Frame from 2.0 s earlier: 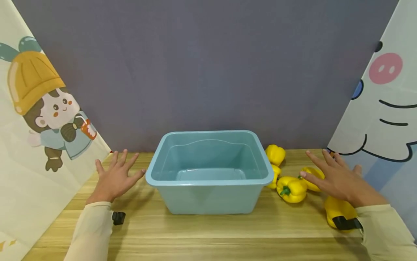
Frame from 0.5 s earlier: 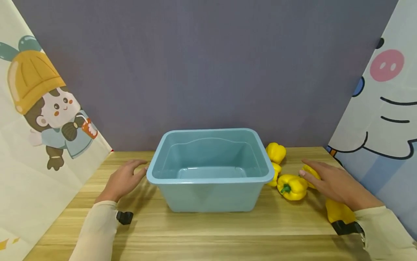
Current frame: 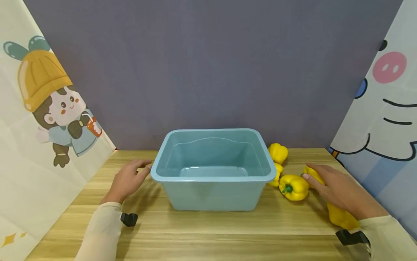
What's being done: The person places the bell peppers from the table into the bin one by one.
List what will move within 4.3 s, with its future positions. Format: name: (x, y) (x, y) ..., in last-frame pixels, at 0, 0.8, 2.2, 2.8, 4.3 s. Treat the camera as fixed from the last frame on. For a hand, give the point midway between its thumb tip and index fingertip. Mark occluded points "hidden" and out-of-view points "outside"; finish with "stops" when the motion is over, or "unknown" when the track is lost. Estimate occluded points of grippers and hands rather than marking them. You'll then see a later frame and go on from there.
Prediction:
left hand: (152, 165) (150, 160) (158, 164) stops
right hand: (309, 171) (326, 182) (341, 190) (345, 194) unknown

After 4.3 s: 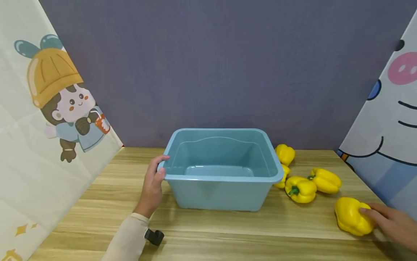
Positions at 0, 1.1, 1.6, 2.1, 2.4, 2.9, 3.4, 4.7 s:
yellow bell pepper: hidden hidden (344, 209) (341, 208) (340, 207) (337, 206) (336, 203) (328, 197)

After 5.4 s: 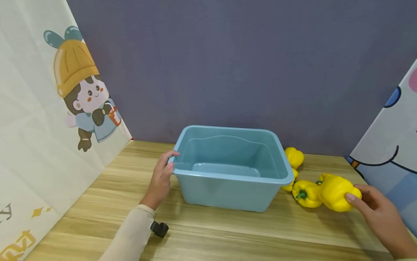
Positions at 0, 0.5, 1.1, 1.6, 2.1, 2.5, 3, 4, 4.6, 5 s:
yellow bell pepper: (339, 194) (334, 187) (327, 180) (319, 171) (314, 165) (311, 162) (309, 157) (302, 143) (292, 138) (286, 134)
right hand: (353, 193) (345, 188) (339, 178) (332, 170) (326, 164) (325, 161) (324, 157) (315, 142) (303, 134) (296, 131)

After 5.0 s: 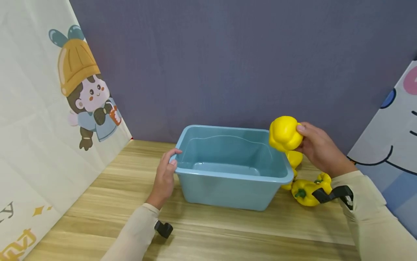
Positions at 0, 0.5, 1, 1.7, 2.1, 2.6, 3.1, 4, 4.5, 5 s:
yellow bell pepper: (286, 133) (280, 129) (268, 124) (257, 117) (255, 115) (247, 114) (228, 129) (227, 133) (203, 171) (203, 171)
right hand: (296, 131) (290, 124) (277, 118) (262, 112) (256, 111) (248, 112) (241, 123) (236, 127) stops

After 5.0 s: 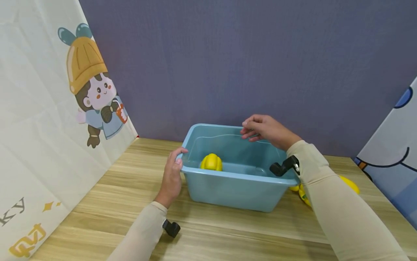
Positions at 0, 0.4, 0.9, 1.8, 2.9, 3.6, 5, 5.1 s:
right hand: (244, 126) (247, 126) (257, 126) (274, 128) (295, 131) (306, 141) (323, 164) (324, 164)

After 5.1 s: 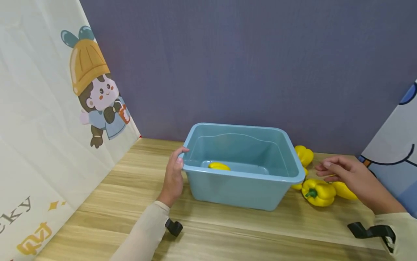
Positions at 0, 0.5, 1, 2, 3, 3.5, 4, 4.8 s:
right hand: (326, 164) (330, 168) (332, 171) (330, 181) (328, 191) stops

